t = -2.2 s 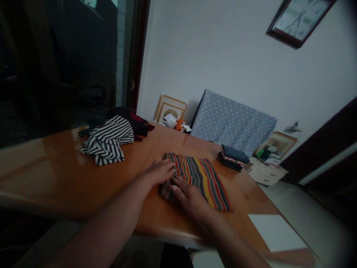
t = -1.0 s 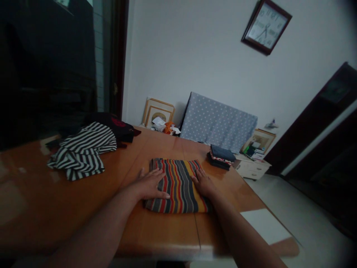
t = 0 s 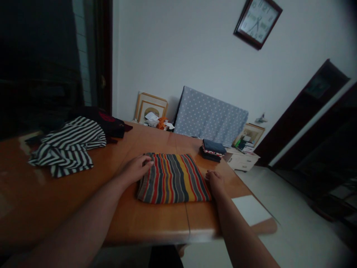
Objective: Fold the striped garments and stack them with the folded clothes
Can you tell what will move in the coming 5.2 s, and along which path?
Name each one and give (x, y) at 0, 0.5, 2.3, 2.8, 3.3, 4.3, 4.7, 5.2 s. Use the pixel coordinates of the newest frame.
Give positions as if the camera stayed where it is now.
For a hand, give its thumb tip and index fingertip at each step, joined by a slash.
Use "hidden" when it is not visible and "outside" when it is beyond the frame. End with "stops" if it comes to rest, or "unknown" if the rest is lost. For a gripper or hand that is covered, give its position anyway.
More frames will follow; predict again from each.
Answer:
multicolored striped garment: (173, 178) (172, 179) (170, 183) (171, 182) (175, 178) (177, 189) stops
left hand: (154, 163)/(153, 161) (147, 163)/(147, 162) (154, 167)/(155, 161) (155, 161)/(156, 161) (156, 157)/(155, 155) (149, 209)/(155, 207) (157, 217)/(155, 214) (150, 209)/(155, 204)
right hand: (210, 172)/(207, 172) (207, 173)/(204, 173) (187, 164)/(187, 161) (191, 162)/(188, 160) (200, 159)/(198, 157) (212, 198)/(206, 191) stops

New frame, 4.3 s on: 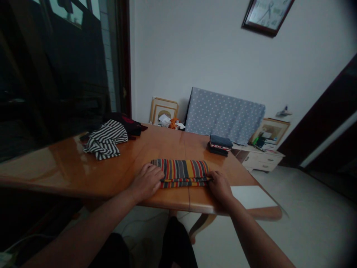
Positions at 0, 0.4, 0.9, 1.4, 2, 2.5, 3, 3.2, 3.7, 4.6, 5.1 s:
left hand: (158, 182)/(162, 182) (163, 187)/(162, 186) (158, 183)/(162, 179) (153, 177)/(157, 174) (153, 174)/(149, 159) (152, 169)/(146, 156) (152, 164)/(153, 164) (151, 163)/(152, 163) (150, 159)/(153, 157) (185, 171)/(188, 166) (206, 179)/(208, 167)
right hand: (213, 182)/(208, 177) (212, 183)/(207, 178) (213, 183)/(209, 178) (214, 187)/(210, 183) (175, 176)/(174, 170) (165, 161)/(165, 162) (158, 175)/(156, 171) (157, 177)/(154, 170) (149, 181)/(150, 176) (213, 181)/(211, 177) (210, 172)/(210, 167)

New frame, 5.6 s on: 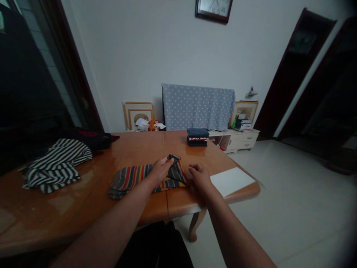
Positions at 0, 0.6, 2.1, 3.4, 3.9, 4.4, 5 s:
left hand: (175, 159)/(177, 160) (178, 164)/(182, 164) (153, 179)/(157, 175) (141, 193)/(141, 195) (151, 179)/(150, 183) (149, 179)/(141, 171) unknown
right hand: (190, 168)/(189, 167) (180, 169)/(180, 166) (189, 177)/(190, 184) (160, 173)/(163, 165) (161, 180)/(166, 167) stops

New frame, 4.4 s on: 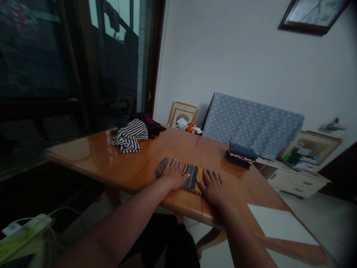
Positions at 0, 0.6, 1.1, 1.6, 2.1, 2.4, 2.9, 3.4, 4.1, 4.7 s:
multicolored striped garment: (190, 177) (189, 175) (188, 176) (188, 176) (192, 177) (196, 177) (194, 177) (193, 176) (188, 172) (179, 175)
right hand: (198, 181)/(205, 171) (199, 181)/(205, 172) (199, 174)/(204, 167) (190, 176)/(195, 168) (220, 172)/(220, 175) (218, 177)/(217, 184) (216, 177)/(217, 181) (215, 175)/(213, 177) (200, 164)/(198, 163) (185, 162)/(184, 161)

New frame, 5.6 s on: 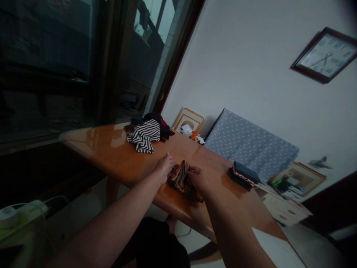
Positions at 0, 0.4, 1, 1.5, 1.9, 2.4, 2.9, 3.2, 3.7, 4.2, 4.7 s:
multicolored striped garment: (182, 180) (181, 179) (190, 184) (201, 205) (204, 207) (204, 206) (206, 208) (207, 210) (211, 216) (207, 206) (207, 204)
left hand: (169, 153)/(175, 158) (177, 159)/(181, 166) (189, 177)/(188, 172) (204, 182)/(205, 182) (199, 184)/(195, 181) (187, 178)/(184, 180) (202, 193)/(194, 180) (200, 195)/(200, 186) (197, 203)/(211, 187) (201, 185)/(199, 185) (197, 179)/(197, 181)
right hand: (187, 174)/(184, 169) (180, 173)/(179, 169) (203, 178)/(202, 176) (224, 202)/(219, 205) (222, 194)/(214, 196) (220, 200)/(219, 201) (223, 203)/(220, 199) (222, 207)/(221, 203) (227, 214)/(227, 213) (223, 198)/(220, 194) (219, 196)/(213, 193)

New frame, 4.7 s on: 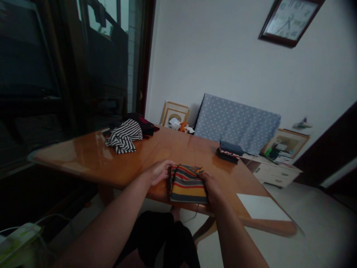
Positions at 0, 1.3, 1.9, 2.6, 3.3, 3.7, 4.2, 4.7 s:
multicolored striped garment: (188, 185) (180, 186) (188, 184) (188, 183) (187, 187) (187, 187) (184, 193) (183, 216)
left hand: (175, 164)/(177, 167) (174, 168)/(175, 167) (184, 180)/(184, 169) (185, 181)/(184, 170) (184, 182)/(184, 171) (183, 183)/(184, 171) (180, 183)/(173, 159) (182, 209)/(182, 197)
right hand: (198, 175)/(194, 174) (179, 175)/(176, 170) (199, 169)/(195, 166) (202, 194)/(203, 189) (190, 171)/(186, 169) (186, 175)/(186, 174) (196, 181)/(193, 175) (196, 216)/(194, 197)

